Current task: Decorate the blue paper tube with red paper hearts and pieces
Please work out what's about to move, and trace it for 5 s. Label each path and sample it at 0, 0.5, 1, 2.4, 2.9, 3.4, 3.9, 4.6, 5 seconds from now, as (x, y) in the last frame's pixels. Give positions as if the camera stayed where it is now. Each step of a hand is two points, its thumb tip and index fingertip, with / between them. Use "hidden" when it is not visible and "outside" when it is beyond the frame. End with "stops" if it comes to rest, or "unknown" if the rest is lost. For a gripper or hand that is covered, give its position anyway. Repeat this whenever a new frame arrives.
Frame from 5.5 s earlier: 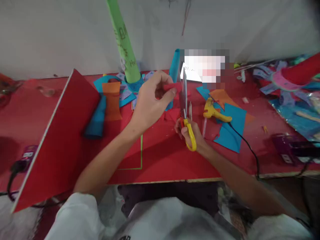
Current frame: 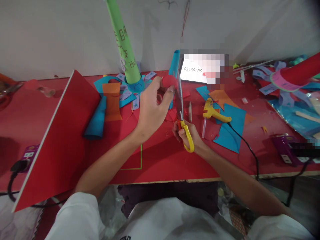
scissors with yellow and red handles: (182, 118) hidden hidden (174, 119) (155, 139) (145, 140) stops
red paper heart: (169, 82) (168, 82) (168, 81) (140, 52) (162, 66) (175, 112) (171, 118) (175, 121) (175, 124)
left hand: (181, 84)/(167, 96) (181, 84)/(168, 95) (178, 81)/(166, 95) (144, 50)/(141, 80) (150, 67)/(147, 95) (172, 111)/(170, 118) (168, 120)/(167, 121) (171, 127)/(176, 119) (174, 130)/(175, 121)

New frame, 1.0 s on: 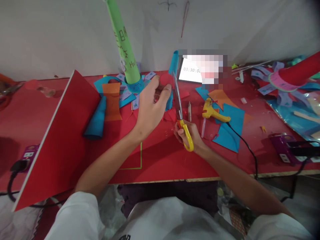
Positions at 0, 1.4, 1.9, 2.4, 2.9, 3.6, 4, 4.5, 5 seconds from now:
scissors with yellow and red handles: hidden (173, 118) (155, 139) (145, 140) stops
red paper heart: (167, 81) (140, 53) (161, 67) (174, 112) (171, 117) (174, 121) (174, 124) (172, 122) (171, 122)
left hand: (177, 81)/(166, 95) (144, 51)/(141, 80) (150, 67)/(146, 94) (171, 111)/(169, 117) (168, 120)/(167, 121) (171, 126)/(176, 119) (174, 130)/(175, 121) (168, 121)/(169, 121) (166, 120)/(169, 119)

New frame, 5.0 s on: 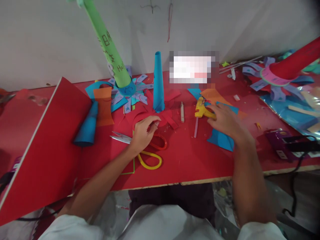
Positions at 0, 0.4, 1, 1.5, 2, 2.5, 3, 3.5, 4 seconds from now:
yellow hot glue gun: (204, 110) (208, 105) (205, 102) (208, 102) (202, 107) (200, 113) (191, 123) (185, 126) (184, 126)
left hand: (157, 122)/(160, 122) (162, 126)/(166, 126) (164, 130)/(165, 129) (162, 128)/(163, 129) (155, 125)/(161, 125) (156, 124)/(160, 125) (156, 122)/(158, 120) stops
right hand: (209, 116)/(206, 109) (207, 111)/(208, 102) (202, 106)/(199, 109) (200, 106)/(197, 109) (198, 113)/(192, 115) (200, 119)/(193, 124) (185, 129)/(188, 128) (181, 133)/(185, 130) (181, 133)/(188, 131)

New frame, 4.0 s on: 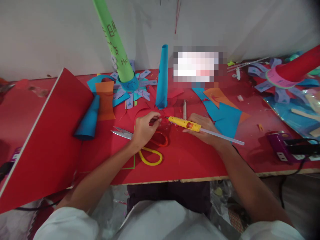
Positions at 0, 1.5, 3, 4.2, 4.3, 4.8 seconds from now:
red paper heart: (165, 119) (165, 116) (163, 114) (167, 90) (168, 76) (164, 60)
yellow hot glue gun: (186, 124) (192, 125) (230, 119) stops
left hand: (159, 120)/(160, 118) (157, 118)/(158, 116) (157, 114)/(155, 110) (165, 84)/(154, 84) (166, 64)/(154, 71) (164, 52)/(155, 59)
right hand: (183, 131)/(190, 129) (185, 132)/(185, 123) (164, 112)/(167, 119) (169, 88)/(174, 91) (169, 73)/(175, 77) (164, 57)/(174, 64)

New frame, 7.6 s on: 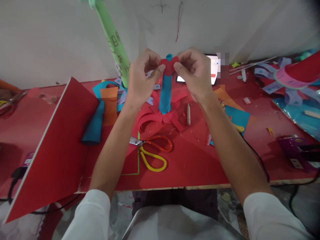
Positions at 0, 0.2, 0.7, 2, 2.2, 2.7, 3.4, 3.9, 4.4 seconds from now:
right hand: (173, 63)/(176, 66) (173, 63)/(178, 64) (174, 62)/(178, 65) (165, 66)/(175, 69) (166, 65)/(176, 69) (169, 64)/(176, 68) stops

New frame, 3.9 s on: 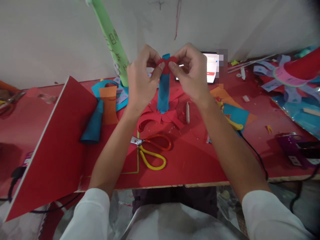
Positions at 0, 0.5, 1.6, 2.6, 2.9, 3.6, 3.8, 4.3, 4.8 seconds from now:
red paper heart: (167, 65) (167, 65) (167, 65) (166, 65) (166, 64) (165, 64) (165, 64) (165, 66) (161, 43)
blue paper tube with red petal base: (163, 85) (163, 85) (163, 85) (163, 85) (163, 85) (163, 85) (163, 85) (163, 84) (161, 70)
left hand: (164, 64)/(163, 68) (165, 64)/(162, 69) (164, 72)/(167, 55) (162, 70)/(166, 58) (170, 67)/(165, 65) (167, 69)/(163, 69) (168, 68)/(160, 69) (169, 95)/(163, 87) (166, 84)/(158, 75)
right hand: (166, 60)/(176, 67) (165, 61)/(177, 68) (166, 62)/(176, 68) (166, 62)/(175, 68) (166, 62)/(175, 69) (164, 61)/(172, 69) (164, 62)/(172, 69) (165, 61)/(173, 68) (191, 40)/(189, 49)

